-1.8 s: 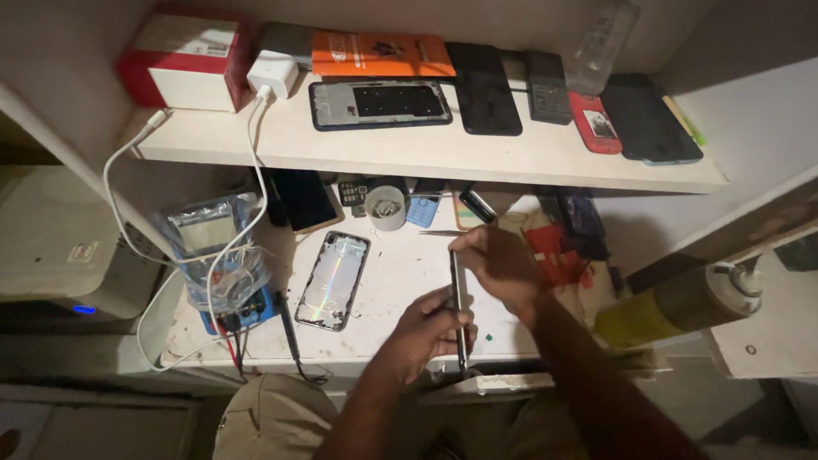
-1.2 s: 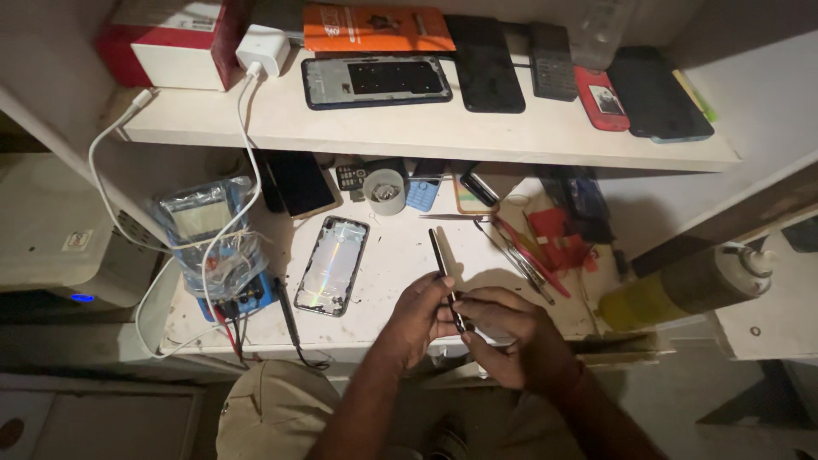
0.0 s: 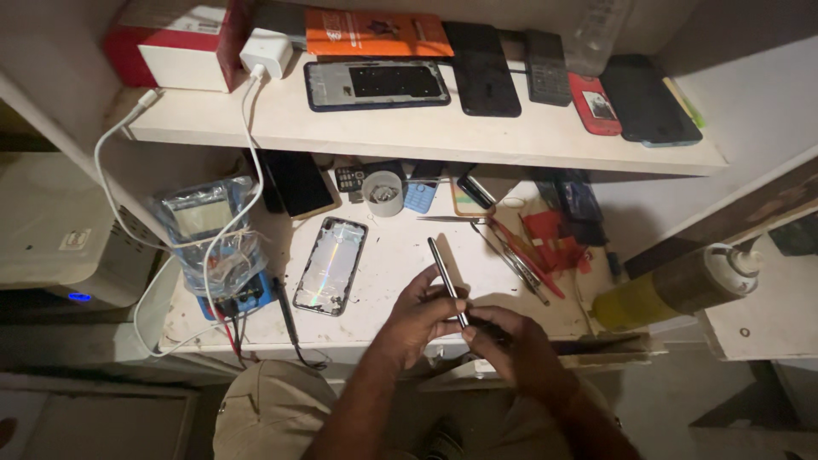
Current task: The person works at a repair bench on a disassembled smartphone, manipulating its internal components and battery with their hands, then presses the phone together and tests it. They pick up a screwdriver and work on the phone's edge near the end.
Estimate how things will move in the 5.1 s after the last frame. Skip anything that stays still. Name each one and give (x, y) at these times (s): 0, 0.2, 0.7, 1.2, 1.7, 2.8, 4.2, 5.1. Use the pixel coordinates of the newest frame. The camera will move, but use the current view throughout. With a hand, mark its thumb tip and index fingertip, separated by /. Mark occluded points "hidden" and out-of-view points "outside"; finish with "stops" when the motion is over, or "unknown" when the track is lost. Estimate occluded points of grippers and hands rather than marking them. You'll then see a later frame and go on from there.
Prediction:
black smartphone with silver rim: (449, 284) (452, 290) (441, 274) (436, 282) (441, 282) (450, 289) (452, 303) (452, 303)
left hand: (458, 305)/(450, 268) (460, 310)/(453, 264) (443, 301)/(446, 271) (413, 291)/(405, 250) (413, 280)/(410, 246) (404, 286)/(417, 265) (391, 308)/(421, 257) (404, 294)/(413, 269)
right hand: (468, 337)/(466, 318) (468, 344)/(465, 313) (448, 329)/(448, 288) (448, 330)/(456, 284) (451, 331)/(461, 283) (467, 337)/(470, 279) (476, 350)/(472, 284) (484, 340)/(467, 284)

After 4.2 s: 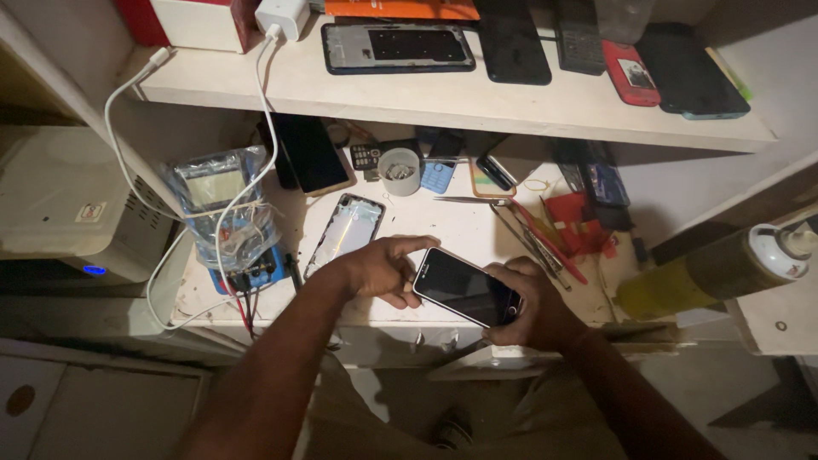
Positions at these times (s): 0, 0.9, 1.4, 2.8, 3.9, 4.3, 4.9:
left hand: (404, 292)/(436, 241) (417, 279)/(427, 254) (443, 325)/(430, 263) (448, 334)/(430, 270) (438, 301)/(431, 249) (440, 299)/(434, 238) (433, 285)/(417, 226)
right hand: (490, 338)/(487, 270) (499, 328)/(482, 270) (503, 316)/(481, 259) (532, 321)/(531, 310) (506, 332)/(490, 268) (508, 332)/(494, 278) (496, 329)/(496, 280)

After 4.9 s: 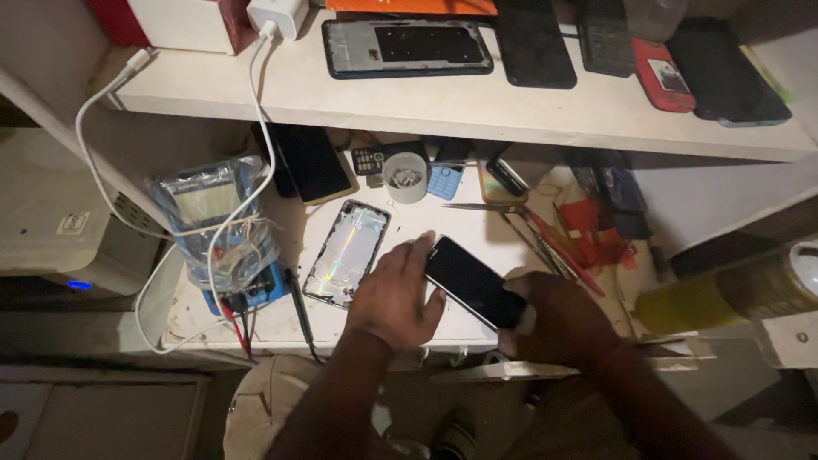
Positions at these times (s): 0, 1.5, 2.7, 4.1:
black smartphone with silver rim: (476, 285) (464, 269) (471, 275) (507, 274)
left hand: (439, 293)/(422, 231) (472, 283)/(426, 230) (444, 251)/(433, 226) (501, 298)/(513, 266)
right hand: (504, 338)/(504, 287) (502, 322)/(499, 306) (498, 330)/(496, 298) (524, 265)/(509, 255)

